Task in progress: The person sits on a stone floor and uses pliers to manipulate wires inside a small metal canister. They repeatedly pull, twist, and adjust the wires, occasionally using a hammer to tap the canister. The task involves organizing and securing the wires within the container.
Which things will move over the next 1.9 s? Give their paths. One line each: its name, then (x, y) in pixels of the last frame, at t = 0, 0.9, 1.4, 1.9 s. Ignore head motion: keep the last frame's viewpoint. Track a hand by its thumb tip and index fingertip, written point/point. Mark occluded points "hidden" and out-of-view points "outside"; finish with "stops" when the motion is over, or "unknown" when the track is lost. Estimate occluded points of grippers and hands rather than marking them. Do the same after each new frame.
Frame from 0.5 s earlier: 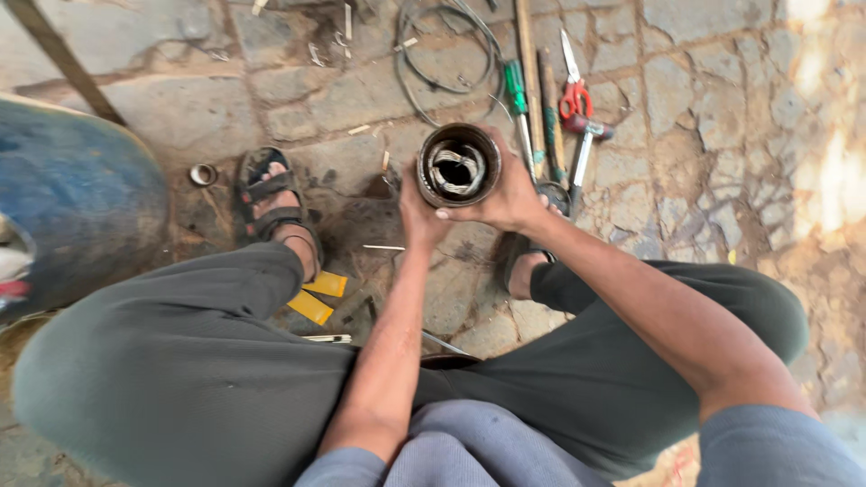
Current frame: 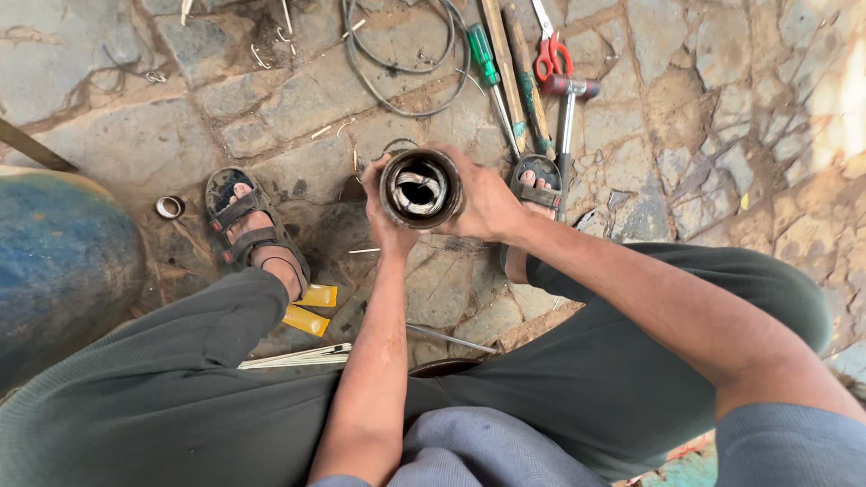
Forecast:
cylindrical metal canister with wire windings: (418, 185) (384, 225) (389, 226) (420, 217)
left hand: (422, 189)/(386, 163) (381, 214)/(366, 189) (392, 213)/(369, 186) (413, 212)/(389, 182)
right hand: (422, 228)/(428, 145) (398, 308)/(381, 215) (406, 306)/(395, 213) (449, 281)/(455, 200)

